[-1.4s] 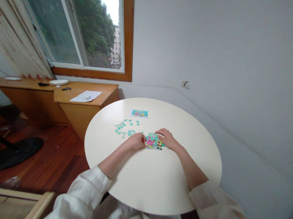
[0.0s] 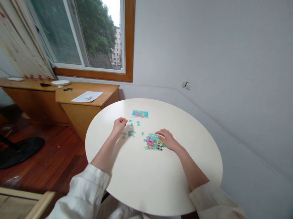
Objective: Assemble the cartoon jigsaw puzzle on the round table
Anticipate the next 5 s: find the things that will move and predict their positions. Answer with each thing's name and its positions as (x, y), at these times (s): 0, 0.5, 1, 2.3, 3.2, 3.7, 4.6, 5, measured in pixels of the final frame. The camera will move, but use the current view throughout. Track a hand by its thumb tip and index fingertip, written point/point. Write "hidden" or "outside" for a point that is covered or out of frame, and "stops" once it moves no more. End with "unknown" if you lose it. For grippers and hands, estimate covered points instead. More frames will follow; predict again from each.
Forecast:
small turquoise jigsaw piece: (116, 125) (116, 125) (116, 125) (116, 125) (117, 126) (117, 127) (120, 126) (144, 133)
left hand: (128, 121)/(127, 122) (125, 119)/(127, 120) (122, 119)/(125, 120) (139, 136)/(144, 137) (116, 122)/(120, 121) (119, 128)/(118, 127) (122, 128)/(120, 126) (147, 137)/(143, 134)
right hand: (158, 136)/(155, 134) (159, 136)/(155, 134) (159, 136)/(155, 134) (165, 128)/(163, 125) (165, 130)/(161, 128) (164, 130)/(161, 128) (164, 131)/(160, 129) (156, 132)/(154, 131)

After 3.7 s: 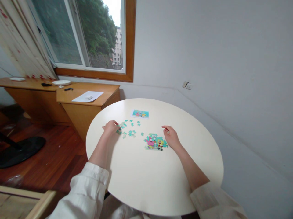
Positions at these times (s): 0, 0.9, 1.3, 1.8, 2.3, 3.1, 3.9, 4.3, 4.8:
small turquoise jigsaw piece: (118, 126) (120, 125) (144, 132) (147, 134) (158, 132) (160, 138) (161, 139) (160, 139) (157, 134)
left hand: (120, 127)/(118, 126) (123, 128)/(120, 126) (148, 136)/(143, 134) (151, 137)/(147, 135) (150, 143)/(151, 139) (147, 146)/(150, 141) (147, 145)/(151, 140) (147, 145)/(150, 141) (147, 136)/(148, 135)
right hand: (165, 130)/(161, 128) (164, 130)/(161, 128) (157, 131)/(154, 130) (149, 137)/(147, 135) (158, 137)/(157, 134) (158, 141)/(159, 140) (158, 142)/(163, 141) (159, 140)/(160, 139) (157, 136)/(155, 135)

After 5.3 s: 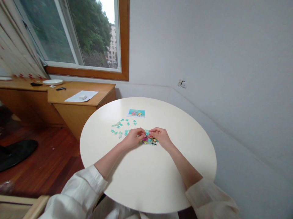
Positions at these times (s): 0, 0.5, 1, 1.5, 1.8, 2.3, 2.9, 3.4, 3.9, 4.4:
small turquoise jigsaw piece: (147, 133) (146, 133) (143, 131) (141, 134) (141, 136) (141, 136) (141, 137) stops
left hand: (146, 136)/(146, 136) (144, 134)/(145, 134) (143, 133)/(143, 132) (141, 136)/(141, 137) (141, 137)/(141, 138) (142, 138)/(142, 139) (141, 139)/(141, 139) (137, 130)/(136, 131) (120, 118)/(121, 118) (109, 120)/(112, 117)
right hand: (148, 133)/(150, 133) (146, 136)/(149, 135) (146, 135)/(146, 134) (149, 133)/(149, 132) (149, 134)/(148, 134) (148, 135)/(148, 135) (149, 135)/(148, 135) (150, 133)/(150, 133) (153, 130)/(153, 131) (154, 131)/(154, 131)

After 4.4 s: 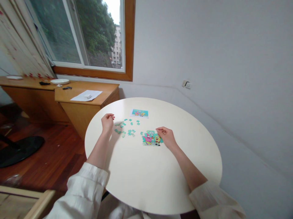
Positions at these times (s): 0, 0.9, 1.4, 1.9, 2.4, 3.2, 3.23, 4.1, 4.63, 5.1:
small turquoise jigsaw piece: (121, 126) (121, 126) (121, 126) (121, 126) (122, 125) (132, 124) (135, 125) (162, 135) (161, 141) (161, 142)
left hand: (111, 118)/(114, 115) (120, 125)/(121, 125) (121, 126)/(121, 125) (120, 127)/(121, 125) (121, 127)/(122, 125) (135, 124)/(131, 124) (137, 126)/(133, 125) (149, 139)/(142, 138) stops
right hand: (156, 130)/(156, 131) (155, 131)/(155, 131) (155, 131)/(155, 132) (155, 131)/(155, 132) (155, 131)/(155, 132) (154, 131)/(154, 131) (154, 131)/(153, 131) (159, 136)/(162, 135) (160, 143)/(161, 142) (159, 143)/(161, 141)

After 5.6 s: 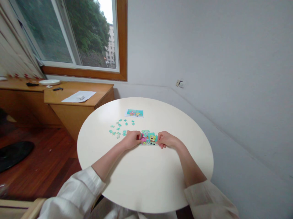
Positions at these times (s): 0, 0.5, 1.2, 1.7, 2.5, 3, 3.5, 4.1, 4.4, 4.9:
left hand: (144, 141)/(139, 141) (141, 137)/(137, 139) (116, 124)/(119, 123) (125, 127)/(127, 128) (135, 135)/(137, 134) (134, 134)/(135, 133) (121, 125)/(125, 125) (121, 125)/(122, 128) (119, 126)/(120, 124) (119, 126)/(121, 126)
right hand: (156, 144)/(159, 141) (158, 131)/(163, 132) (159, 132)/(159, 132) (161, 132)/(159, 132) (158, 131)/(157, 133) stops

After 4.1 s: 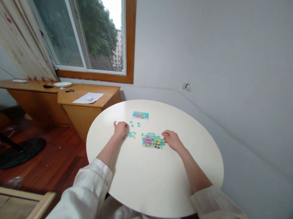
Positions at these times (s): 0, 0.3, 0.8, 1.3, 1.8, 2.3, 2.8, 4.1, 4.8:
small turquoise jigsaw piece: (126, 123) (126, 124) (127, 126) (139, 125) (148, 133) (151, 136) (159, 134) (161, 138) (161, 139)
left hand: (127, 125)/(128, 129) (125, 126)/(126, 125) (125, 127)/(126, 127) (139, 126)/(140, 126) (149, 134)/(146, 135) (152, 138)/(149, 138) (150, 140)/(149, 139) (149, 149)/(152, 140) (149, 149)/(152, 141)
right hand: (163, 134)/(162, 136) (163, 134)/(162, 136) (162, 134)/(162, 137) (163, 132)/(161, 133) (152, 136)/(152, 135) (150, 138)/(152, 138) (159, 136)/(158, 135) (161, 139)/(160, 139) (160, 141)/(160, 140)

